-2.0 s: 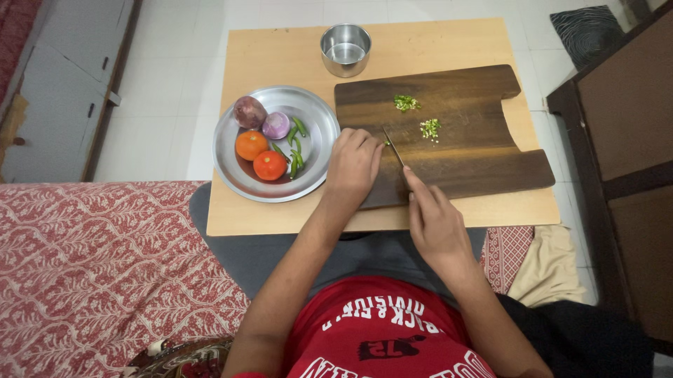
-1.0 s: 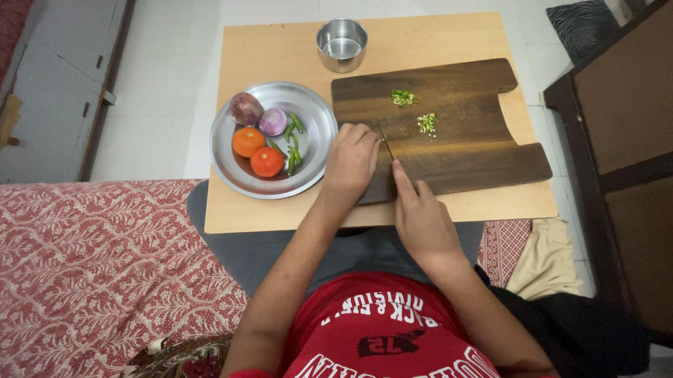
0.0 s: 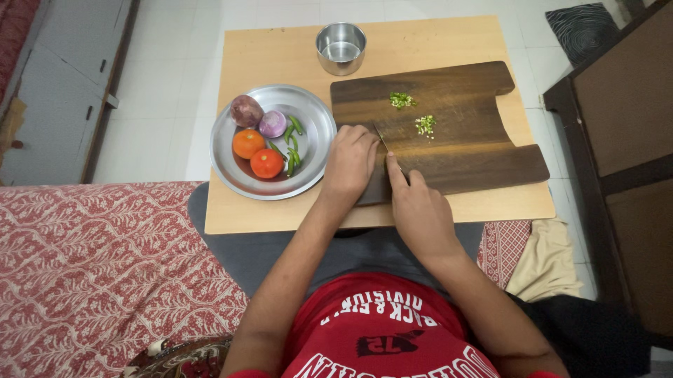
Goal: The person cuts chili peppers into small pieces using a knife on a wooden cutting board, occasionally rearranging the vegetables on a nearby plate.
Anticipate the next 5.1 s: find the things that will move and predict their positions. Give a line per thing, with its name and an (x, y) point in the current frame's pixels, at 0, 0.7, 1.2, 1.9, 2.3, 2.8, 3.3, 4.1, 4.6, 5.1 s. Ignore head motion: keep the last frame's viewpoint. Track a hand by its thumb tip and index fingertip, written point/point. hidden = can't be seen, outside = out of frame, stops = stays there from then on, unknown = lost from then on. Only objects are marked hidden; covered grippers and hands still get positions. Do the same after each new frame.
kitchen knife with black handle: (387, 150) (399, 163) (414, 150) (428, 172) (457, 177) (477, 170) (491, 151) (433, 172) (466, 177) (466, 164)
right hand: (400, 190)/(394, 153) (410, 204)/(405, 169) (425, 191)/(421, 156) (439, 192)/(435, 164) (477, 198)/(463, 176) (492, 190)/(495, 160) (513, 154)/(511, 143) (449, 187)/(452, 175) (483, 189)/(487, 175) (477, 185)/(480, 171)

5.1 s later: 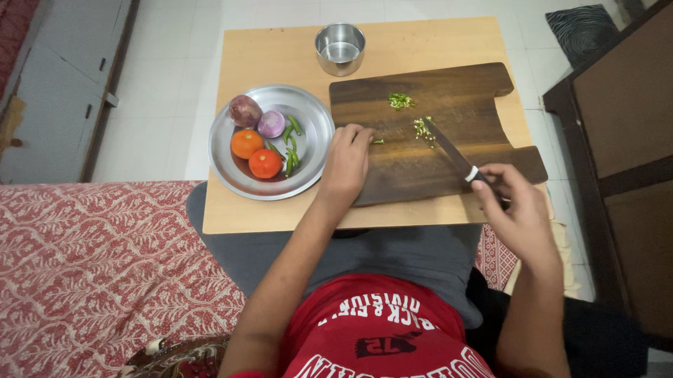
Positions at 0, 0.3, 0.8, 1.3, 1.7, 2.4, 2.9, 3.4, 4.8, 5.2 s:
kitchen knife with black handle: (464, 165) (434, 171) (397, 167) (394, 165) (391, 164) (388, 156) (390, 159) (391, 157) (420, 159) (410, 157)
right hand: (475, 185)/(478, 172) (441, 194)/(446, 166) (407, 204)/(404, 170) (403, 205)/(399, 171) (400, 206)/(396, 170) (397, 197)/(394, 159) (400, 200)/(397, 164) (403, 201)/(398, 164) (427, 196)/(426, 161) (416, 194)/(414, 165)

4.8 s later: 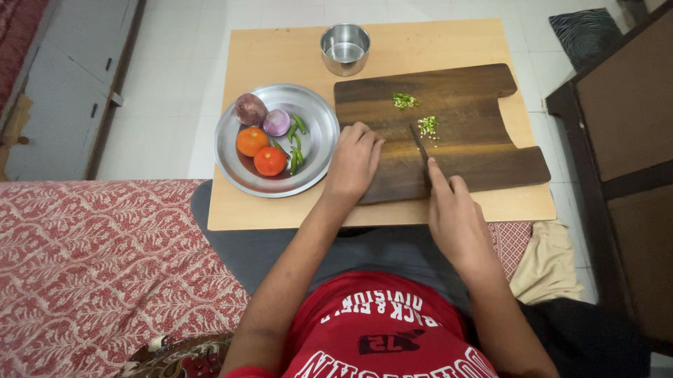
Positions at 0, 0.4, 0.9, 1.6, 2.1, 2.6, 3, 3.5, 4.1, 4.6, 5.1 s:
kitchen knife with black handle: (426, 158) (416, 156) (420, 166) (422, 170) (422, 171) (422, 171) (423, 171) (425, 165) (412, 168) (418, 168) (408, 170)
left hand: (381, 143)/(377, 141) (380, 142)/(377, 140) (383, 143)/(379, 141) (412, 138)/(409, 133) (408, 145)/(406, 140) (408, 142)/(409, 135) (412, 148)/(415, 139) (384, 150)/(378, 143) (382, 148)/(386, 138) (387, 148)/(384, 144) (387, 149)/(383, 145)
right hand: (433, 195)/(432, 160) (422, 193)/(420, 164) (418, 202)/(419, 175) (421, 205)/(421, 178) (421, 204)/(421, 177) (420, 205)/(421, 178) (422, 205)/(421, 178) (432, 196)/(434, 164) (422, 200)/(423, 167) (425, 201)/(427, 167) (416, 205)/(417, 171)

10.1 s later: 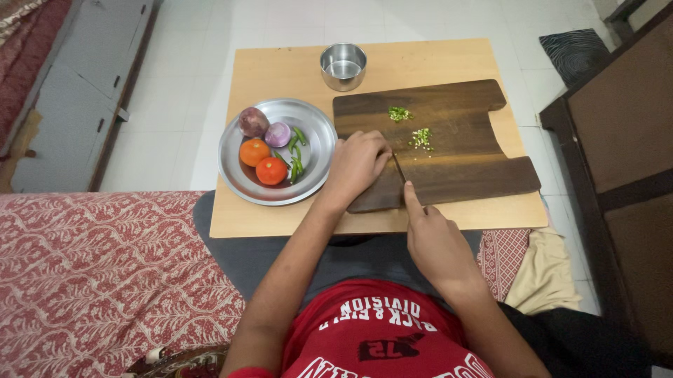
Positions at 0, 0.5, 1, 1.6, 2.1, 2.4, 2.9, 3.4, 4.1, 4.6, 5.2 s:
kitchen knife with black handle: (404, 180) (400, 167) (404, 178) (417, 172) (410, 168) (410, 170) (416, 177) (427, 176) (404, 184) (407, 181) (418, 186)
left hand: (389, 155)/(386, 156) (386, 154)/(383, 154) (385, 153)/(381, 155) (387, 155)/(385, 151) (393, 150)/(389, 148) (391, 144)/(387, 146) (389, 145)/(387, 144) (379, 145)/(385, 136) (374, 138)/(375, 126) (373, 145)/(377, 121) (374, 145)/(377, 127)
right hand: (415, 222)/(412, 184) (413, 203)/(406, 170) (415, 216)/(413, 179) (430, 202)/(424, 169) (427, 206)/(418, 167) (425, 205)/(418, 169) (431, 212)/(426, 178) (436, 194)/(433, 166) (416, 211)/(410, 178) (418, 209)/(414, 176) (424, 203)/(430, 195)

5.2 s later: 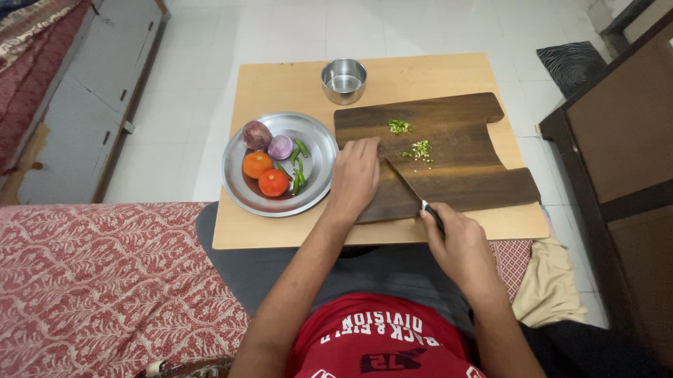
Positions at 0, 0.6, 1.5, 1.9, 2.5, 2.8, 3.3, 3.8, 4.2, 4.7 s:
kitchen knife with black handle: (417, 197) (420, 195) (430, 197) (429, 197) (447, 205) (467, 197) (484, 166) (483, 149) (475, 162) (474, 168)
right hand: (424, 214)/(429, 206) (427, 212)/(439, 216) (440, 213)/(450, 213) (439, 211)/(448, 213) (461, 217)/(469, 215) (481, 208)/(490, 201) (499, 167)/(498, 159) (497, 151)/(496, 142) (487, 163)/(488, 155) (487, 170)/(489, 163)

